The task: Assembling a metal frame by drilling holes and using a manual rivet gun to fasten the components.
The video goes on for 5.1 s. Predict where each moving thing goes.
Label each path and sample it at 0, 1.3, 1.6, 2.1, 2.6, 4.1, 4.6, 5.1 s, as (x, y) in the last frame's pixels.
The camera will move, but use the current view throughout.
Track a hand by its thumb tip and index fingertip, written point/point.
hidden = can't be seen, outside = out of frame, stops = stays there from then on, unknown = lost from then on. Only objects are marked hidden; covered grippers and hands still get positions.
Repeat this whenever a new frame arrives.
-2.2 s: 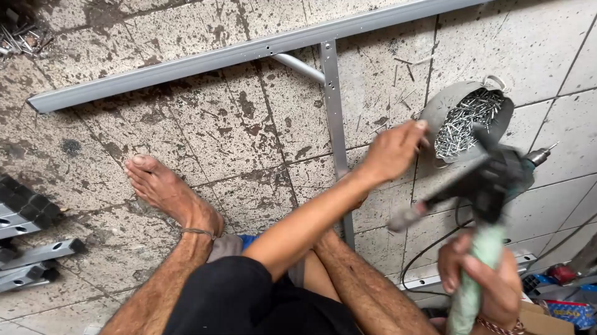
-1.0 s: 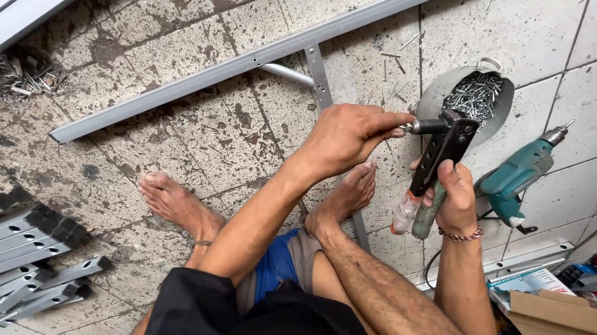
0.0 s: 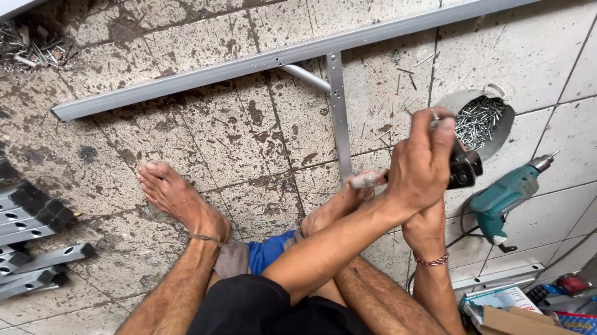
black hand rivet gun with green grip: (457, 167) (409, 166) (419, 157) (424, 165) (430, 165) (375, 171) (362, 165) (359, 175)
silver blind rivet: (435, 118) hidden hidden (432, 101) (432, 106) (351, 129) (333, 121) hidden
left hand: (447, 124)/(450, 115) (409, 113)/(402, 119) (419, 133)/(373, 110) (413, 121)/(419, 74) (437, 130)/(429, 80) (388, 153)/(382, 153) (376, 142)/(368, 146) (365, 129)/(365, 149)
right hand: (402, 191)/(407, 174) (390, 198)/(393, 188) (381, 208)/(383, 197) (386, 212)/(387, 166) (380, 203)/(380, 185) (364, 204)/(362, 200) (347, 192)/(358, 197) (345, 210)/(355, 216)

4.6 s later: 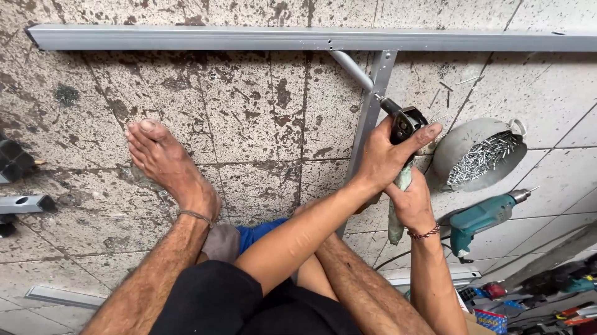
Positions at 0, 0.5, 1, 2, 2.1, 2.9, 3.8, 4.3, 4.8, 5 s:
black hand rivet gun with green grip: (404, 154) (401, 165) (399, 171) (409, 157) (408, 155) (403, 149) (407, 143) (405, 134) (430, 157) (414, 142)
left hand: (434, 132)/(417, 133) (427, 115)/(414, 136) (402, 119)/(409, 135) (379, 62)/(373, 40) (367, 53)/(379, 24) (383, 43)/(391, 18) (387, 116)/(422, 31) (377, 82)/(431, 40) (398, 84)/(398, 81) (400, 83)/(397, 78)
right hand: (378, 179)/(388, 186) (375, 200)/(383, 206) (395, 225)/(404, 182) (394, 203)/(391, 194) (393, 201)/(389, 196) (383, 189)/(388, 187) (391, 170)/(393, 167) (388, 157)/(396, 165) (435, 213)/(453, 164) (411, 189)/(408, 164)

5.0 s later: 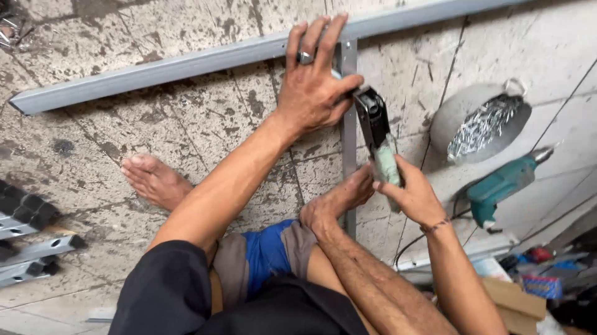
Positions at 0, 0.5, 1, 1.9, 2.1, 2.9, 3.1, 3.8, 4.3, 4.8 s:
black hand rivet gun with green grip: (380, 141) (370, 128) (383, 133) (374, 124) (387, 130) (463, 172) (505, 193) (595, 234) (555, 191) (569, 197)
silver blind rivet: hidden hidden hidden hidden hidden hidden hidden hidden (581, 110) outside
left hand: (357, 86)/(352, 82) (327, 76)/(367, 65) (332, 61)/(380, 42) (358, 89)/(408, 32) (426, 115)/(430, 43) (429, 114)/(467, 85) (456, 104)/(477, 97) (495, 136)/(493, 129) outside outside
right hand: (382, 188)/(379, 164) (363, 155)/(369, 157) (395, 184)/(386, 155) (381, 167)/(389, 164) (393, 180)/(394, 157) (448, 175)/(454, 160) (488, 211)/(488, 202) outside/(567, 249) (570, 180)/(536, 167) (592, 189)/(547, 174)

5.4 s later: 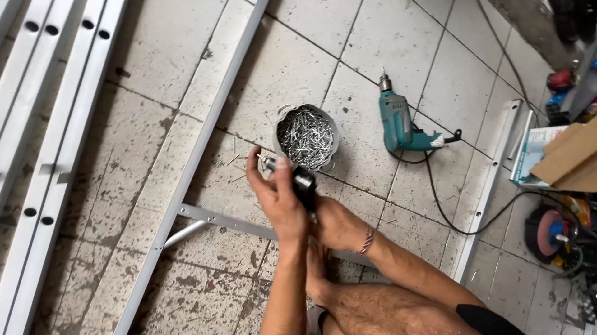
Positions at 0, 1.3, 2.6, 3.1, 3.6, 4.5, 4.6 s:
black hand rivet gun with green grip: (302, 186) (245, 228) (251, 238) (246, 245) (247, 244) (244, 250) (249, 249)
silver blind rivet: (263, 160) (203, 221) hidden hidden hidden hidden hidden
left hand: (282, 158)/(262, 148) (209, 217)/(220, 208) (192, 231)/(226, 204) (190, 243)/(225, 209) (187, 239)/(225, 207) (195, 237)/(228, 207) (187, 242)/(226, 209)
right hand: (304, 217)/(300, 186) (256, 244)/(263, 229) (277, 263)/(283, 244) (283, 261)/(283, 242) (275, 257)/(275, 247) (282, 280)/(295, 266) (287, 273)/(296, 253)

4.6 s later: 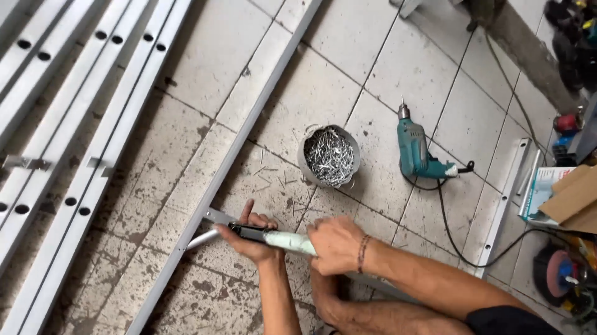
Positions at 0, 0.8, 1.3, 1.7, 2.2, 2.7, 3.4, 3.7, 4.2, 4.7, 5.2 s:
black hand rivet gun with green grip: (275, 238) (266, 232) (283, 224) (319, 232) (302, 232) (325, 235) (324, 249) (326, 241) (327, 237) (365, 204) (366, 194)
left hand: (214, 231)/(249, 201) (312, 219)/(292, 225) (309, 226)/(296, 219) (265, 214)/(285, 214) (263, 240)/(266, 224) (190, 260)/(160, 251) (345, 160)/(343, 157) (340, 163)/(341, 162) (356, 152)/(353, 153) (329, 143)/(325, 141) (317, 165)/(313, 162)
right hand: (314, 259)/(321, 241) (316, 249)/(315, 243) (317, 251)/(310, 243) (349, 269)/(358, 253) (309, 246)/(310, 238) (328, 251)/(338, 240) (331, 253)/(334, 243) (332, 251)/(335, 240) (328, 245)/(333, 241) (359, 215)/(354, 209) (373, 191)/(350, 196)

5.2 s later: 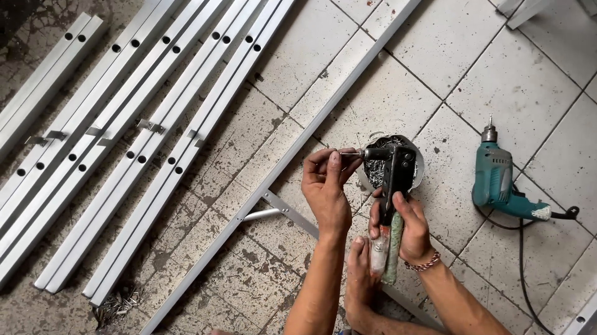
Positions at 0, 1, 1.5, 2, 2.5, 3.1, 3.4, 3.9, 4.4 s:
black hand rivet gun with green grip: (393, 195) (310, 211) (290, 239) (270, 246) (255, 237) (261, 250) (261, 254) (249, 255) (257, 256)
silver blind rivet: (350, 154) (273, 210) (251, 226) hidden hidden hidden hidden hidden hidden
left hand: (335, 153)/(334, 151) (269, 190)/(259, 167) (236, 266)/(221, 250) (257, 222)/(250, 221) (229, 222)/(249, 215) (217, 222)/(253, 215) (217, 223)/(250, 214) (217, 227)/(249, 221) (211, 225)/(246, 216)
right hand: (398, 192)/(376, 195) (290, 240)/(296, 222) (283, 260)/(296, 245) (261, 268)/(274, 256) (259, 256)/(267, 240) (277, 270)/(287, 271) (271, 285)/(284, 270) (263, 282)/(284, 280) (272, 277)/(279, 272)

